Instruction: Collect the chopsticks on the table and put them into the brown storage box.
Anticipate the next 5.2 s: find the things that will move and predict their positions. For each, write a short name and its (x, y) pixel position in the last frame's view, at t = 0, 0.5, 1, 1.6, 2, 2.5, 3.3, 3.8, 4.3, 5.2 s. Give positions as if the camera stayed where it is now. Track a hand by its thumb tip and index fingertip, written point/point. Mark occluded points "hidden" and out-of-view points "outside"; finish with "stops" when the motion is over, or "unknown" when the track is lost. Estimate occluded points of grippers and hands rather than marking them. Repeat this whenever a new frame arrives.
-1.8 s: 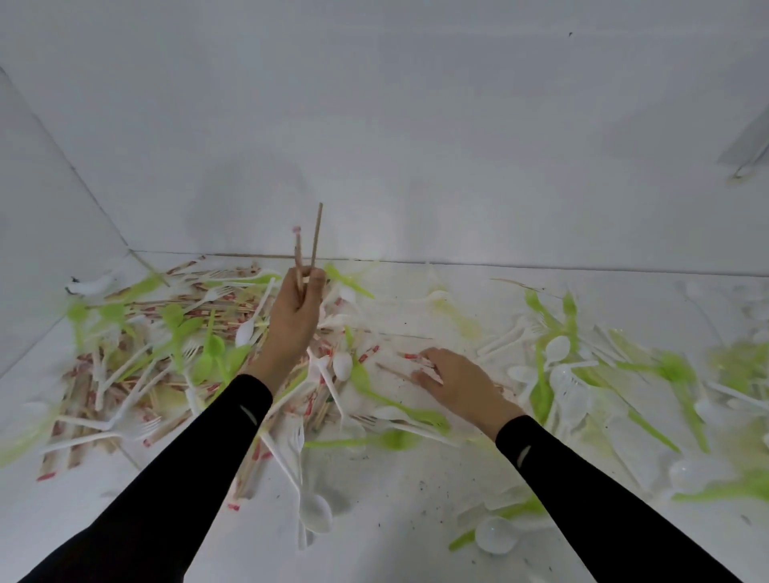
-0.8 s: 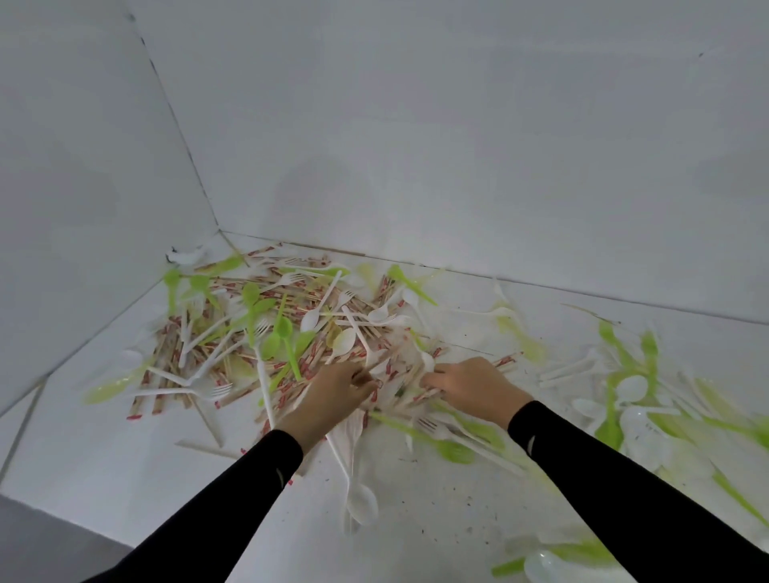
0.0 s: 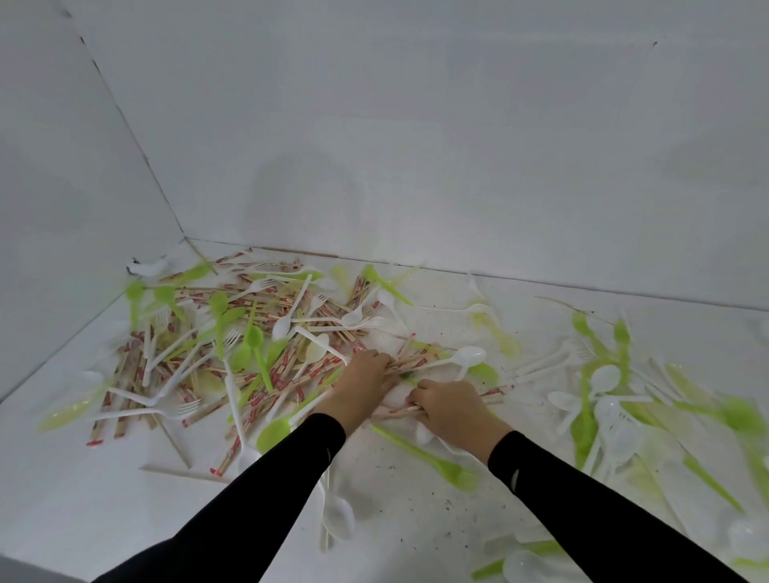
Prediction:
bundle of wrapped wooden chopsticks: (390, 368) (381, 356) (352, 304) (275, 374) (190, 336) (190, 389) (186, 456) (159, 465) (176, 418) outside
bundle of wrapped wooden chopsticks: (439, 403) (453, 405) (493, 330) (380, 370) (329, 371) (305, 382) (296, 444) (310, 451) (315, 341) (276, 412)
left hand: (399, 372)/(389, 361) (377, 366)/(367, 370) (356, 319)/(359, 322) (295, 360)/(297, 360) (214, 320)/(237, 334) (216, 411)/(214, 419) (182, 455)/(201, 441) (144, 475)/(162, 447) (159, 415)/(176, 394) outside
right hand: (409, 405)/(412, 399) (428, 407)/(434, 395) (484, 308)/(470, 321) (347, 365)/(381, 390) (334, 373)/(320, 363) (324, 371)/(297, 366) (285, 453)/(267, 440) (330, 443)/(306, 446) (318, 350)/(301, 328) (264, 420)/(242, 404)

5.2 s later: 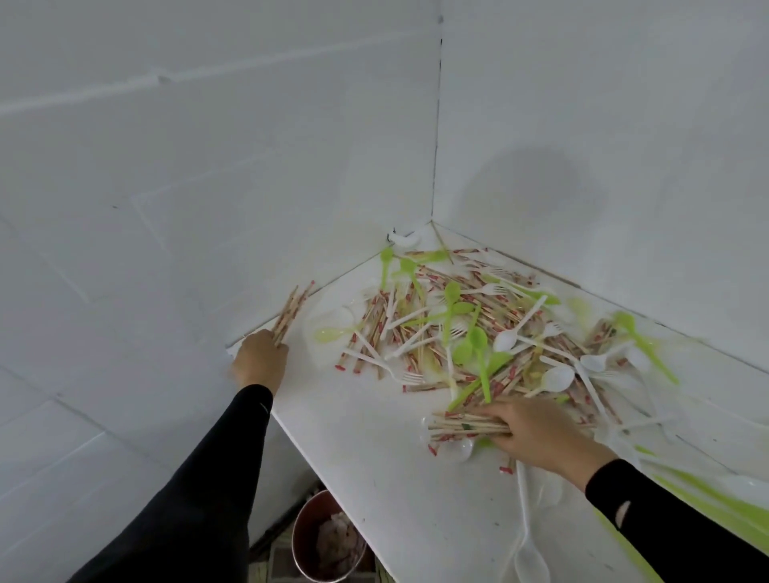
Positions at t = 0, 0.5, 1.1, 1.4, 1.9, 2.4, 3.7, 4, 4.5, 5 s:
bundle of wrapped wooden chopsticks: (280, 327) (411, 329) (490, 370) (482, 366) (469, 352) (439, 338) (471, 317) (476, 348) (536, 372) (599, 367)
bundle of wrapped wooden chopsticks: (493, 426) (588, 426) (558, 461) (617, 454) (676, 445) (532, 456) (552, 414) (529, 420) (593, 457) outside
left hand: (277, 347)/(274, 350) (424, 335)/(419, 348) (493, 382)/(479, 387) (482, 384)/(465, 386) (473, 368)/(446, 372) (447, 356)/(434, 366) (490, 318)/(480, 335) (494, 368)/(479, 377) (526, 391)/(516, 384) (625, 380)/(591, 393)
right hand: (479, 426)/(461, 400) (574, 422)/(564, 395) (553, 457)/(552, 445) (607, 455)/(593, 424) (661, 448)/(660, 447) (535, 449)/(509, 434) (555, 410)/(543, 403) (544, 420)/(516, 399) (606, 457)/(591, 439) outside

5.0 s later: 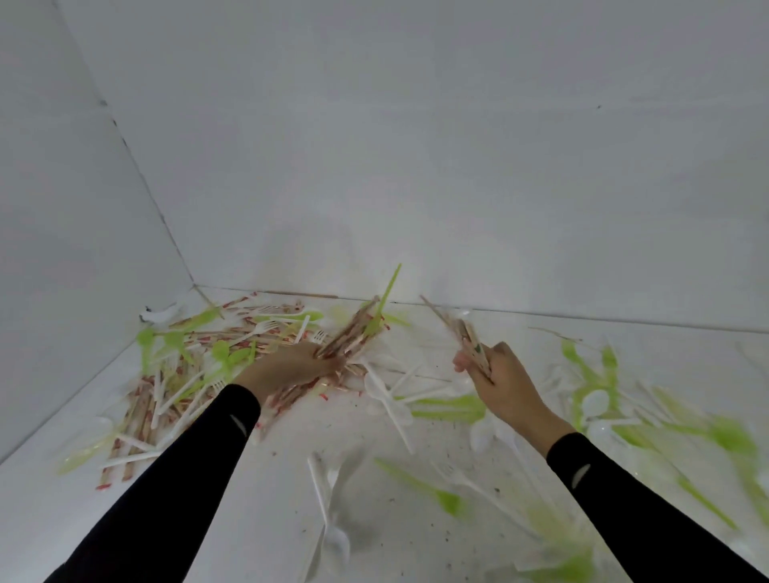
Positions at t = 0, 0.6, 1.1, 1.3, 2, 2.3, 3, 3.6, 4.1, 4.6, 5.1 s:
bundle of wrapped wooden chopsticks: (329, 356) (505, 397) outside outside outside outside outside outside outside outside outside
bundle of wrapped wooden chopsticks: (476, 355) (708, 433) outside outside outside outside hidden outside outside outside outside
left hand: (346, 357)/(334, 378) (546, 397)/(534, 402) outside outside outside outside outside outside outside outside outside
right hand: (463, 357)/(458, 367) (676, 393)/(662, 396) outside outside outside outside unknown

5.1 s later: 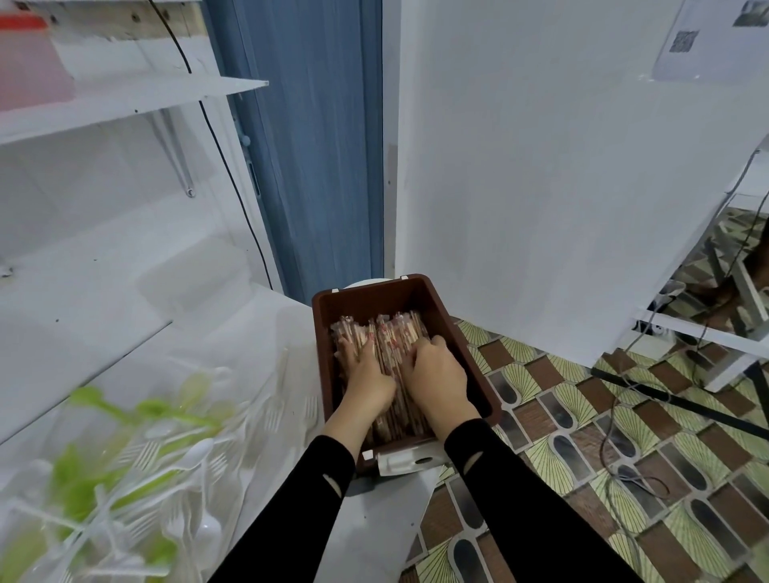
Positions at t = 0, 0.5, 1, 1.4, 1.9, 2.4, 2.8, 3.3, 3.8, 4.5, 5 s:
bundle of wrapped wooden chopsticks: (368, 369) (369, 367) (371, 387) (371, 387) hidden hidden hidden hidden hidden hidden hidden
left hand: (385, 377)/(369, 334) (379, 348)/(373, 334) (375, 344)/(396, 325) outside/(150, 567) unknown
right hand: (410, 353)/(418, 350) (414, 361)/(417, 350) (403, 352)/(395, 341) outside unknown

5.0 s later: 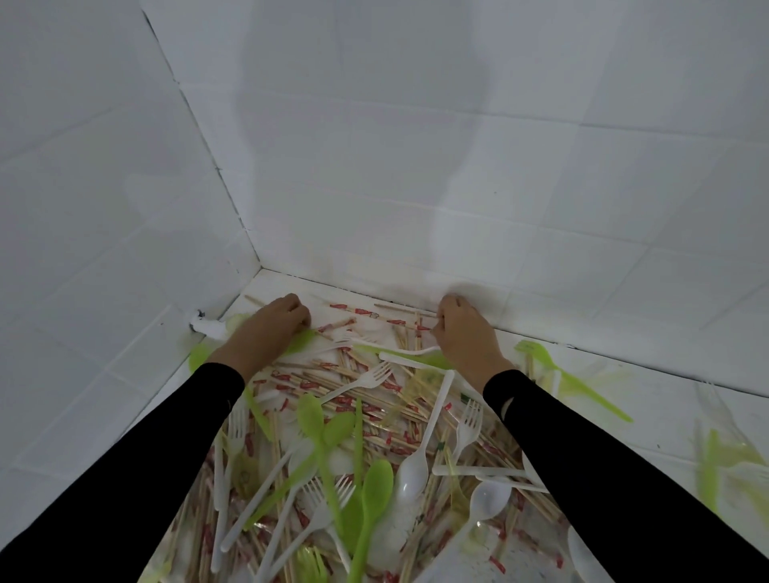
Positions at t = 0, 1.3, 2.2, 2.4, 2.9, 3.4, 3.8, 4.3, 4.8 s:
bundle of wrapped wooden chopsticks: (286, 319) (305, 345) (405, 435) (466, 476) (515, 466) (528, 481) outside (484, 520) (447, 475)
bundle of wrapped wooden chopsticks: (427, 315) (514, 423) (680, 526) (755, 524) (702, 509) (718, 530) (740, 508) (582, 476) (615, 502)
left hand: (288, 333)/(298, 327) (340, 343)/(336, 341) (420, 449)/(421, 459) (492, 477)/(470, 495) (535, 487)/(538, 450) (532, 499)/(516, 477) outside (481, 527)/(488, 507) (456, 482)/(441, 497)
right hand: (442, 318)/(442, 313) (509, 419)/(510, 436) (627, 489)/(629, 500) (688, 460)/(660, 457) (635, 467)/(676, 508) (671, 501)/(703, 538) (691, 477)/(685, 474) (565, 466)/(557, 451) (591, 483)/(594, 476)

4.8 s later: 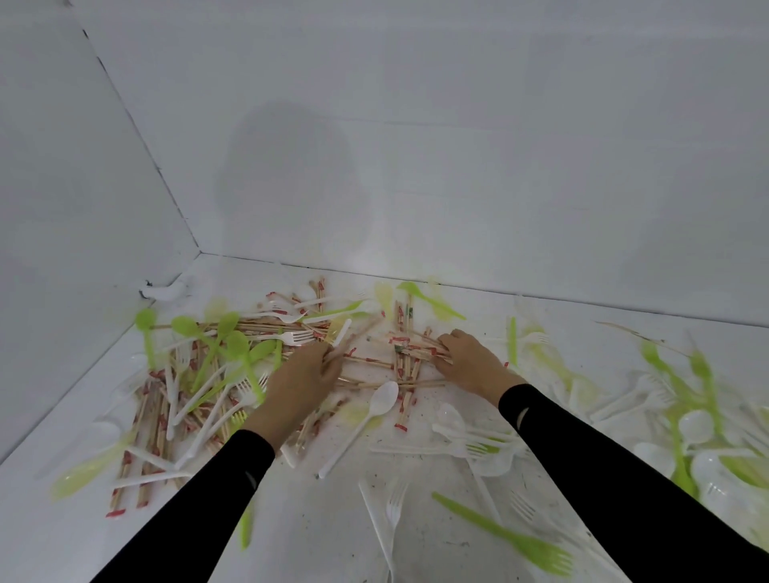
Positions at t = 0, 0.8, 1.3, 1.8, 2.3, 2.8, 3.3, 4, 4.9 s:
bundle of wrapped wooden chopsticks: (334, 353) (338, 335) (339, 343) (357, 354) (347, 348) (339, 354) (341, 361) (315, 317) (294, 356)
bundle of wrapped wooden chopsticks: (439, 352) (434, 386) (476, 378) (467, 371) (453, 350) (430, 356) (415, 340) (408, 359) (408, 339)
left hand: (338, 353)/(329, 365) (350, 335)/(347, 341) (352, 346)/(346, 359) (361, 357)/(356, 358) (352, 351)/(339, 350) (342, 356)/(333, 358) (343, 367)/(332, 371) (325, 321)/(337, 327) (303, 355)/(295, 374)
right hand: (434, 353)/(439, 353) (414, 386)/(422, 386) (457, 376)/(471, 385) (451, 370)/(463, 367) (431, 327)/(441, 345) (417, 333)/(416, 344) (396, 325)/(399, 333) (383, 334)/(388, 346) (388, 323)/(393, 327)

